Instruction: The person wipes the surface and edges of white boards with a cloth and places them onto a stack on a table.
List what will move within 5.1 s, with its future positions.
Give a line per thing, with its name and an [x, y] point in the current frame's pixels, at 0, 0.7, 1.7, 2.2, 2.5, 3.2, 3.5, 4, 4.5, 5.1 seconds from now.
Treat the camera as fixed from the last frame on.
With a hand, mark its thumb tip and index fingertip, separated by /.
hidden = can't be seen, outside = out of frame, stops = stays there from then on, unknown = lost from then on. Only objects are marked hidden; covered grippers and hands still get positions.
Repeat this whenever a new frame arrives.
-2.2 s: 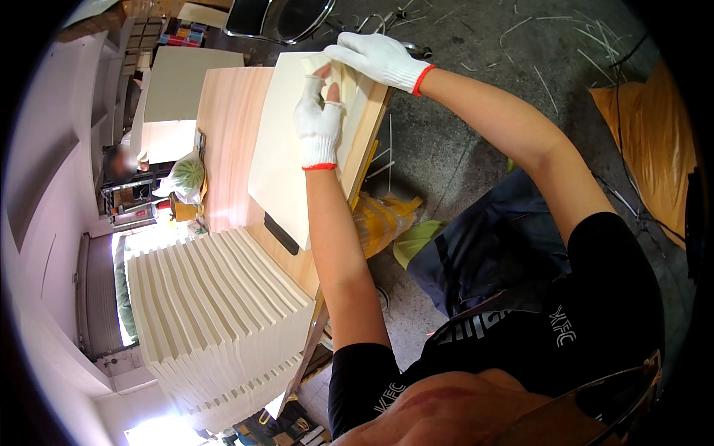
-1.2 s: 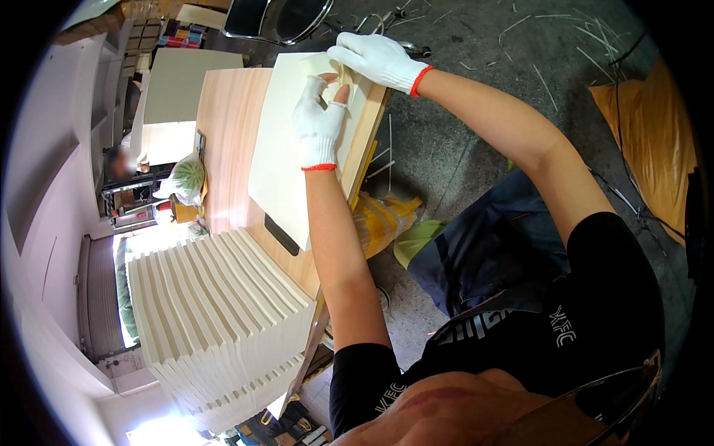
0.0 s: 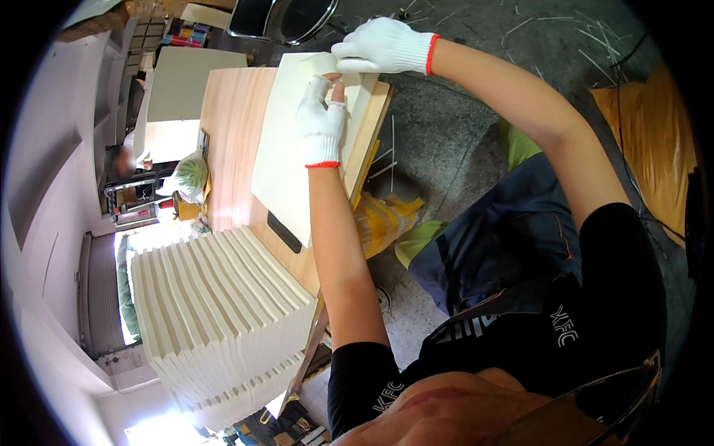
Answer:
left hand: [336, 88]/[337, 74] [338, 85]/[333, 70] [346, 88]/[337, 73] [350, 91]/[338, 77] [344, 86]/[336, 70] [333, 89]/[335, 72] [338, 87]/[338, 73] [347, 88]/[337, 72] stops

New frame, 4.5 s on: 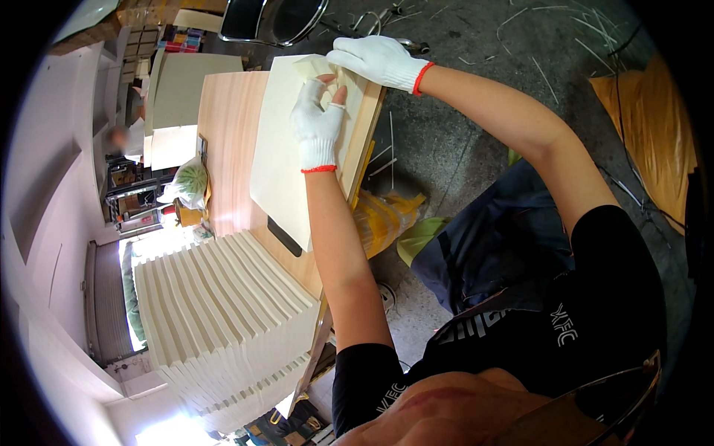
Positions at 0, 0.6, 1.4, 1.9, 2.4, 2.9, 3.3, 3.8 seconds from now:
bundle of cream paper sheets: [288, 153] [288, 154] [284, 152] [280, 147] [185, 257] [186, 268] [151, 288] [116, 316]
left hand: [342, 91]/[332, 78] [343, 93]/[332, 81] [331, 103]/[312, 77] [322, 139]/[299, 126] [211, 262]/[199, 258] [194, 280]/[182, 277] [167, 290]/[159, 294] [128, 355]/[104, 371]
right hand: [335, 60]/[338, 60] [337, 59]/[341, 60] [357, 123]/[346, 95] [356, 140]/[329, 103] [326, 243]/[298, 202] [331, 252]/[298, 214] [273, 259]/[231, 242] [120, 260]/[88, 232]

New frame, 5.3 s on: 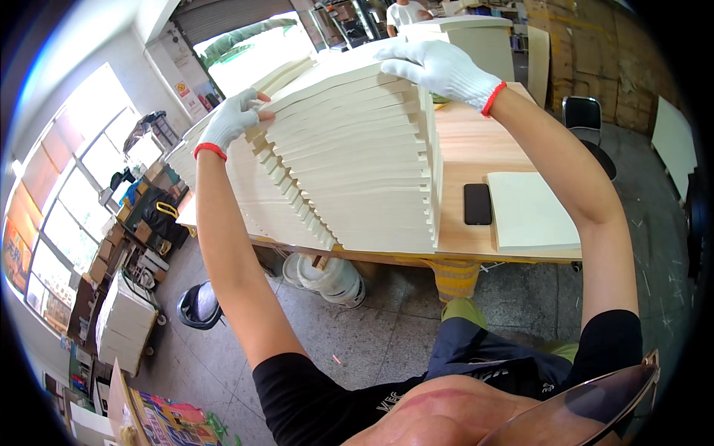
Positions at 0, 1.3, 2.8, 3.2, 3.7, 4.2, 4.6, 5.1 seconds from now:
bundle of cream paper sheets: [340, 69] [341, 69] [398, 47] stops
pile of cream paper sheets: [533, 210] [533, 210] [533, 210] [533, 210] [517, 197] stops
left hand: [270, 117]/[265, 103] [263, 116]/[248, 124] [574, 223]/[576, 219] [576, 224]/[583, 223] [580, 223]/[587, 219] [586, 233]/[591, 220] [587, 230]/[593, 221] [587, 225]/[593, 217]
right hand: [387, 65]/[382, 58] [389, 71]/[382, 61] [597, 233]/[606, 233] [600, 230]/[604, 239] [604, 213]/[600, 226] [608, 219]/[602, 226] stops

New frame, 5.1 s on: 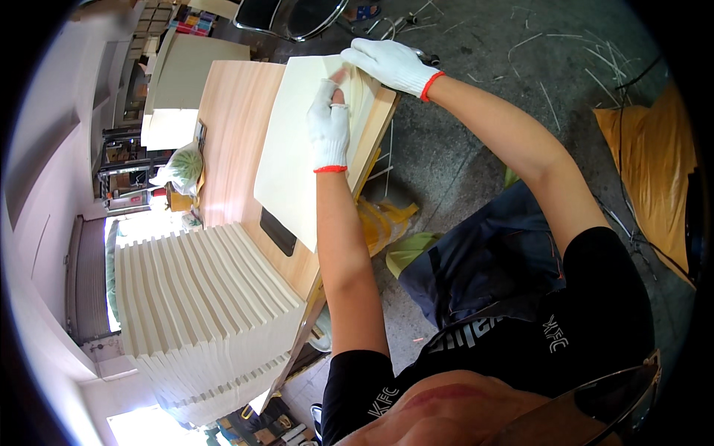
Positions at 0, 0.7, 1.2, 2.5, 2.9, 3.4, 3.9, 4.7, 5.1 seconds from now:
left hand: [348, 90]/[342, 74] [354, 93]/[352, 81] [357, 90]/[350, 78] [356, 91]/[345, 75] [362, 92]/[350, 78] [341, 89]/[337, 68] [342, 93]/[345, 82] [347, 91]/[341, 75] [353, 93]/[347, 80]
right hand: [351, 57]/[357, 59] [352, 58]/[360, 61] [353, 58]/[358, 61] [350, 59]/[360, 63] [352, 61]/[359, 65] [360, 71]/[376, 56] [346, 58]/[353, 61] [349, 62]/[356, 65] [350, 62]/[353, 64]

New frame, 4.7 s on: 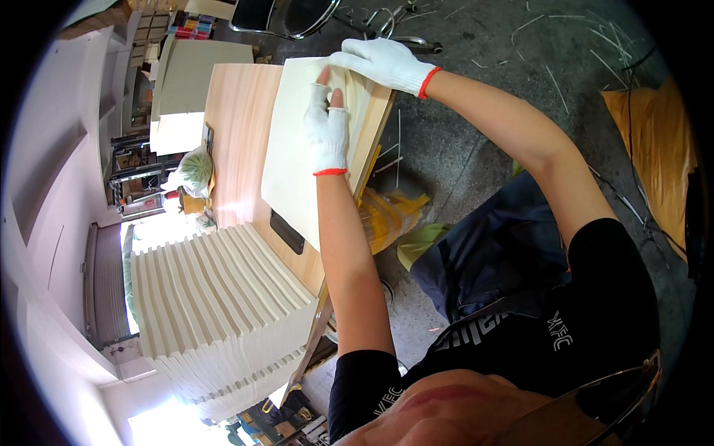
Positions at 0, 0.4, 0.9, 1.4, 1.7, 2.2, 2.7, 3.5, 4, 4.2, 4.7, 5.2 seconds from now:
right hand: [340, 61]/[349, 62] [342, 60]/[345, 61] [341, 61]/[347, 61] [342, 61]/[344, 60] [343, 60]/[348, 61] [343, 60]/[348, 60] [342, 61]/[349, 61] [357, 63]/[373, 54] [341, 58]/[350, 60] stops

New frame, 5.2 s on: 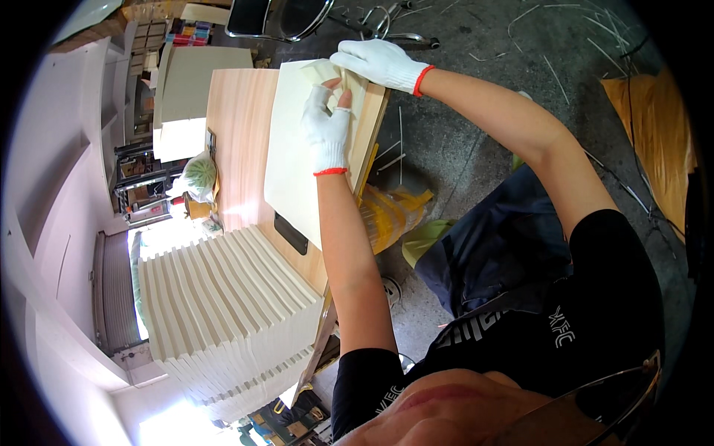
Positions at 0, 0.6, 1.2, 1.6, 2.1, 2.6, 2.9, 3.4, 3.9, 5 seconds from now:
right hand: [335, 62]/[345, 62] [337, 62]/[345, 62] [337, 63]/[345, 63] [338, 63]/[344, 63] [349, 73]/[357, 59] [339, 60]/[349, 61] [338, 61]/[348, 62] [337, 62]/[353, 60] [336, 66]/[347, 63] [343, 50]/[358, 42]

